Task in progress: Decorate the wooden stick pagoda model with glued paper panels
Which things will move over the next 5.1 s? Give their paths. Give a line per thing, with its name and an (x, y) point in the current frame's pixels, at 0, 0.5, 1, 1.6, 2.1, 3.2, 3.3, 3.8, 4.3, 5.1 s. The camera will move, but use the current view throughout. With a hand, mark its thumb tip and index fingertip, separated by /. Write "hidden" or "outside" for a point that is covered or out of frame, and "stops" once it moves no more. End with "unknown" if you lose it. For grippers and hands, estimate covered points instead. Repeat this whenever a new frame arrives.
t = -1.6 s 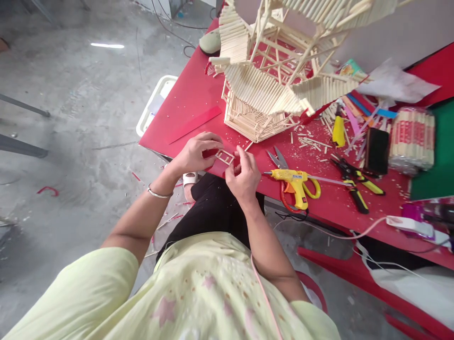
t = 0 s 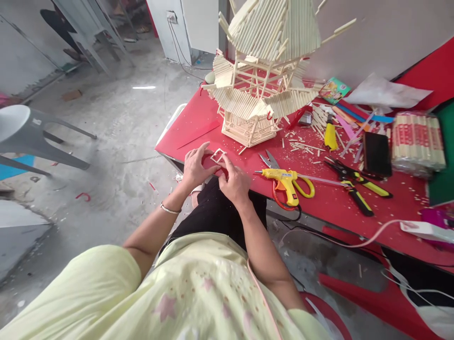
left hand: (218, 166)/(210, 143) (215, 156)/(213, 153) (210, 151)/(211, 151) (218, 154)/(215, 151) (214, 152)/(215, 152) stops
right hand: (224, 175)/(223, 154) (229, 157)/(226, 149) (225, 157)/(224, 157) (225, 153)/(223, 144) (224, 154)/(222, 147) (217, 153)/(222, 147) stops

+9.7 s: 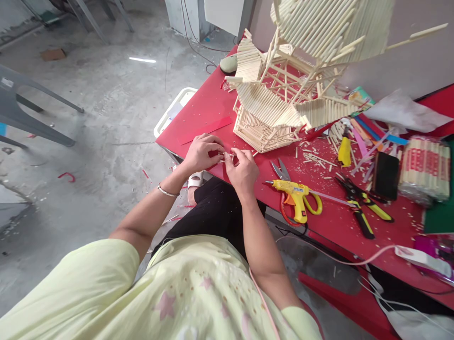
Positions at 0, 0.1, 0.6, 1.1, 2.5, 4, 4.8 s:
left hand: (221, 155)/(224, 154) (221, 155)/(225, 154) (222, 155)/(225, 154) (222, 155)/(225, 154) (221, 155)/(225, 154) (221, 154)/(225, 153) (213, 161)/(218, 160)
right hand: (227, 154)/(232, 149) (228, 154)/(232, 149) (227, 153)/(232, 149) (228, 154)/(232, 150) (228, 154)/(232, 149) (235, 150)/(232, 149) (271, 198)/(269, 189)

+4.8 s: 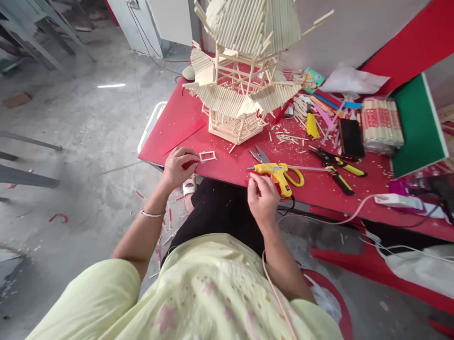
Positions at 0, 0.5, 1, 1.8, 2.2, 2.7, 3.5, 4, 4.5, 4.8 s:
small wooden stick frame: (207, 157) (207, 157) (207, 156) (203, 146) stops
yellow hot glue gun: (275, 173) (274, 172) (284, 166) (241, 164) (236, 158) stops
left hand: (196, 162)/(199, 160) (200, 155)/(199, 154) (202, 155)/(200, 155) (200, 153)/(198, 149) (199, 152)/(197, 150) (201, 154)/(200, 150) (201, 153)/(200, 149) stops
right hand: (253, 182)/(250, 174) (278, 185)/(282, 175) (272, 179)/(277, 176) (236, 172)/(241, 169) (232, 165)/(236, 164) (233, 166)/(237, 169) stops

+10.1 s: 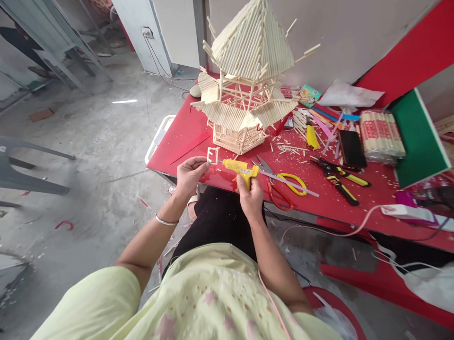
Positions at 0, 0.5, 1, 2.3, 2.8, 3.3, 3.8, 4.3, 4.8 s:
yellow hot glue gun: (243, 169) (245, 171) (245, 172) (247, 173) (248, 171) stops
left hand: (212, 163)/(207, 161) (211, 162)/(208, 160) (213, 166)/(211, 162) (213, 168)/(211, 164) (215, 168)/(213, 164) (216, 169)/(214, 165) (214, 172)/(213, 167) (214, 170)/(212, 167) (209, 168)/(208, 168)
right hand: (239, 177)/(241, 179) (241, 179)/(243, 180) (241, 179)/(243, 180) (243, 180)/(246, 183) (244, 180)/(248, 180) stops

